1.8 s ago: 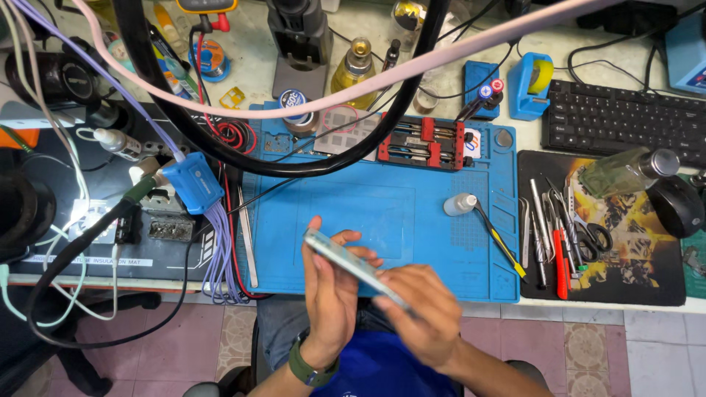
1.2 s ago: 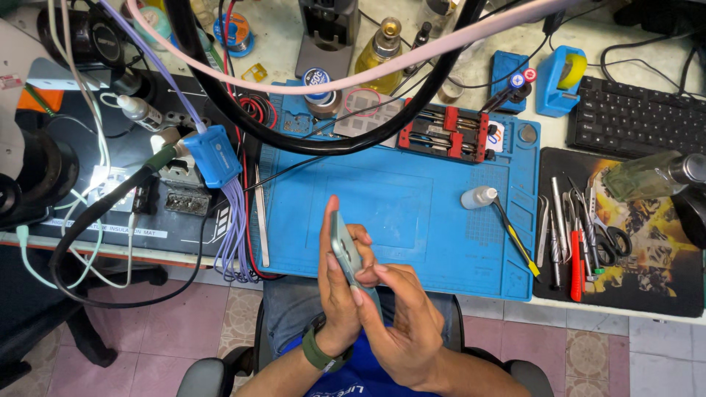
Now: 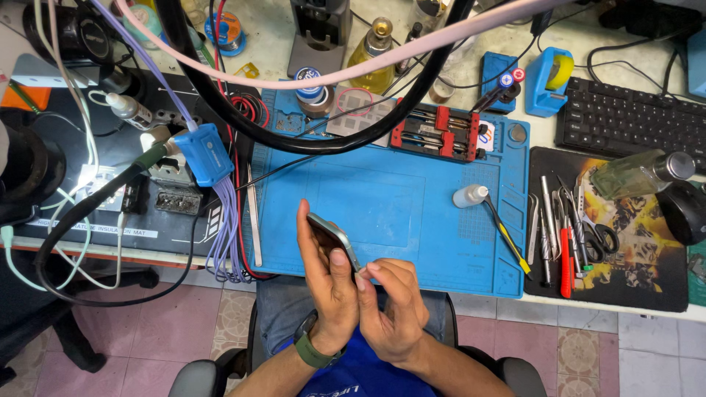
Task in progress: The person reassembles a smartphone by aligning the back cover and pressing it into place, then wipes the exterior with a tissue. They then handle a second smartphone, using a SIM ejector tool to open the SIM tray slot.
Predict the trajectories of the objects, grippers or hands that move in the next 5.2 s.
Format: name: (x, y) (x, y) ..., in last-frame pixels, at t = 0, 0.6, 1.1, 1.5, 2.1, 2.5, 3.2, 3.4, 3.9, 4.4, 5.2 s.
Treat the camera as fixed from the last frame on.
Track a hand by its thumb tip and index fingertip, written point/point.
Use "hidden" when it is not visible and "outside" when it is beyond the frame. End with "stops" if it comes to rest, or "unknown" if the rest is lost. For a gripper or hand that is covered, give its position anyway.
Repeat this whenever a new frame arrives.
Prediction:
mint green smartphone: (334, 245) (350, 266) (360, 257) (364, 251) (360, 251) (338, 248) (363, 228) (352, 242) (305, 263) (305, 272) (400, 247)
left hand: (338, 248)/(304, 205) (355, 245)/(328, 208) (388, 289)/(322, 199) (388, 278)/(325, 193) (386, 282)/(334, 196) (340, 245)/(348, 197) (389, 266)/(352, 189) (333, 221)/(374, 197) (265, 248)/(311, 209) (256, 251)/(317, 212) (422, 270)/(375, 184)
right hand: (361, 272)/(376, 263) (380, 263)/(380, 260) (384, 245)/(386, 248) (394, 246)/(389, 253) (422, 242)/(414, 248) (451, 229)/(469, 231) (455, 231)/(452, 220) (468, 249)/(457, 257) (357, 299)/(356, 293) (338, 252)/(341, 242) (348, 349)/(334, 323)

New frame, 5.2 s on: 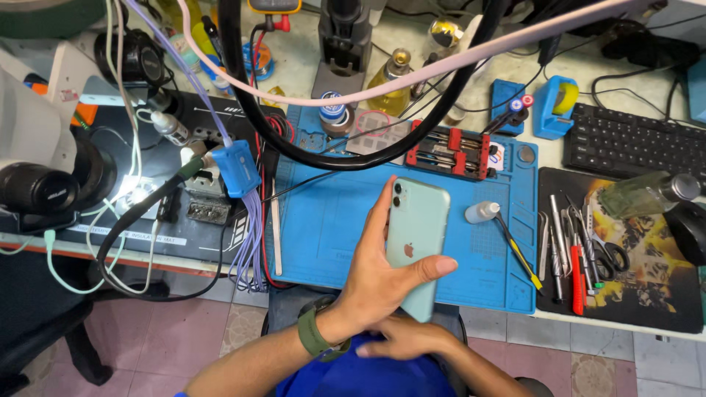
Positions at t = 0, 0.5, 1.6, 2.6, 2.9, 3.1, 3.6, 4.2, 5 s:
mint green smartphone: (417, 245) (416, 250) (422, 312) (421, 262) (412, 258) (420, 255) (365, 243) (359, 244) (402, 248)
left hand: (437, 266)/(393, 188) (421, 252)/(395, 211) (432, 297)/(454, 282) (412, 266)/(416, 252) (392, 268)/(399, 247) (400, 266)/(408, 252) (379, 258)/(380, 243) (373, 259)/(375, 245) (350, 246)/(356, 215)
right hand: (363, 355)/(349, 329) (447, 297)/(463, 271) (458, 319)/(465, 296) (431, 271)/(427, 256) (435, 268)/(432, 255) (439, 260)/(436, 247) (431, 262)/(445, 224) (402, 271)/(413, 252) (457, 239)/(460, 224)

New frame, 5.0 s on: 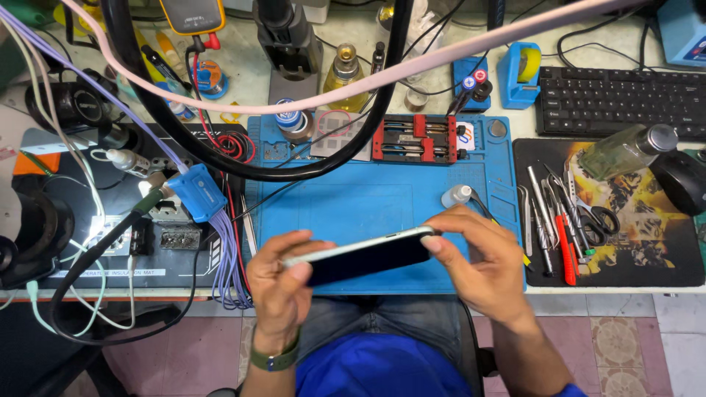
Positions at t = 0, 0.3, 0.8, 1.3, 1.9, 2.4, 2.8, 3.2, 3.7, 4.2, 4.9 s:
mint green smartphone: (360, 256) (376, 277) (380, 279) (384, 281) (382, 248) outside (301, 289) (316, 288) (332, 279) (333, 277) (363, 250)
left hand: (310, 261)/(311, 229) (378, 291)/(375, 271) (370, 284)/(369, 266) (373, 293)/(370, 263) (356, 284)/(353, 228) outside/(176, 322) (289, 322)/(318, 276) (238, 265)/(327, 230) (264, 249)/(331, 208) (263, 247)/(333, 206) (319, 236)/(380, 214)
right hand: (413, 238)/(414, 222) (388, 282)/(383, 238) (405, 275)/(407, 258) (411, 271)/(415, 259) (430, 271)/(422, 264) (349, 341)/(347, 334) (346, 322)/(339, 315) (354, 313)/(349, 312) (367, 304)/(362, 304) (368, 303)/(362, 303) (318, 377)/(278, 326)

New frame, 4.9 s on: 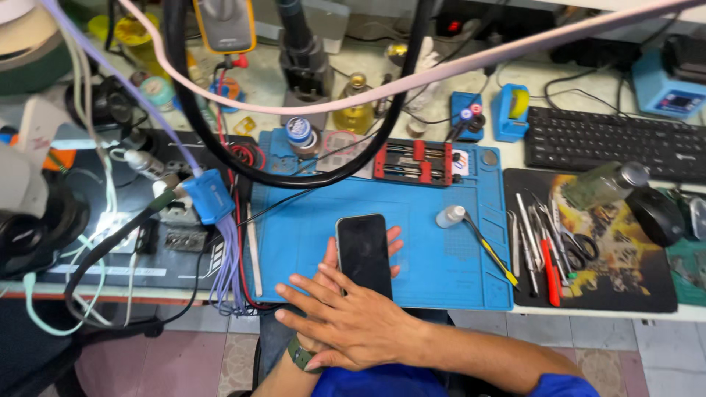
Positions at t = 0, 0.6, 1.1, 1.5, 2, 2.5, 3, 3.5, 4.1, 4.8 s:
mint green smartphone: (364, 256) (399, 322) (360, 257) (291, 292) (216, 326) (170, 342) (99, 376) (155, 379) (397, 260) (364, 242)
left hand: (326, 239)/(383, 225) (378, 281)/(424, 294) (320, 242)/(358, 227) (257, 302)/(267, 277) (179, 353)/(185, 323) (126, 375)/(130, 344) outside/(70, 383) (192, 324)/(172, 300) (392, 258)/(406, 241) (335, 225)/(375, 216)
right hand: (312, 370)/(280, 316) (370, 258)/(374, 212) (360, 315)/(385, 234) (303, 333)/(304, 252) (242, 367)/(214, 287) (204, 381)/(176, 297) outside/(89, 330) (214, 383)/(172, 353) (412, 284)/(434, 244) (593, 197)/(668, 152)

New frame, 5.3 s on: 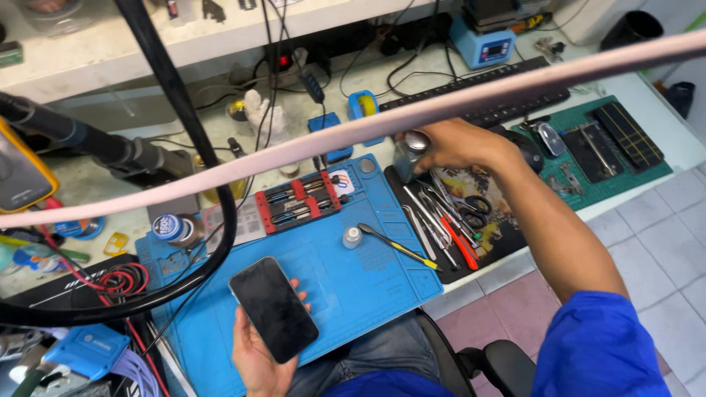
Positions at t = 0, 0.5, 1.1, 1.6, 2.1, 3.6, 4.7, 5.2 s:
white tissue: (260, 114) (260, 114) (260, 114) (260, 114) (260, 114) (391, 254) (419, 79) (416, 145)
right hand: (418, 173)/(403, 139) (415, 174)/(411, 119) (424, 233)/(428, 229) (442, 211)/(450, 205) (335, 133)/(329, 119) (394, 267)/(390, 249) (427, 105)/(413, 86) (429, 168)/(409, 146)

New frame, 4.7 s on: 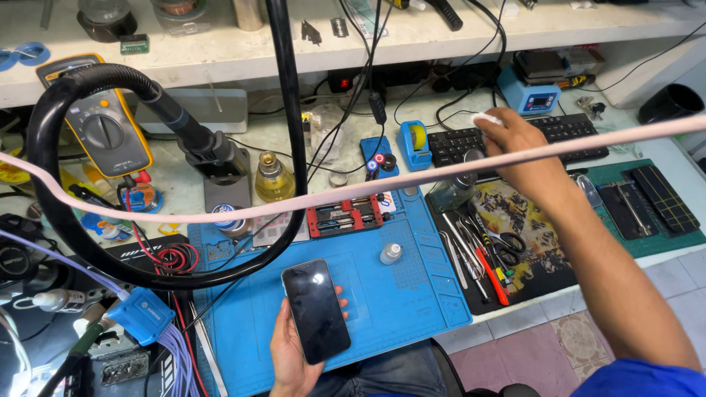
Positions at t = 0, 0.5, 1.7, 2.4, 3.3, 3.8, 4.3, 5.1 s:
mint green smartphone: (316, 311) (318, 311) (317, 307) (312, 313) (335, 307) (326, 324) (331, 320) (327, 331)
white tissue: (487, 120) (471, 180) (268, 155) (285, 149) (329, 330) (336, 323) (343, 316) (300, 321)
left hand: (284, 300)/(323, 280) (287, 302)/(325, 282) (285, 298)/(326, 279) (277, 301)/(317, 277) (292, 291)/(341, 270) (266, 305)/(331, 273) (277, 309)/(338, 286) (268, 319)/(327, 297)
right hand: (489, 145)/(479, 125) (480, 203)/(465, 179) (269, 156)/(267, 153) (278, 156)/(279, 144) (359, 345)/(310, 332) outside (350, 340)/(333, 319) (318, 350)/(283, 334)

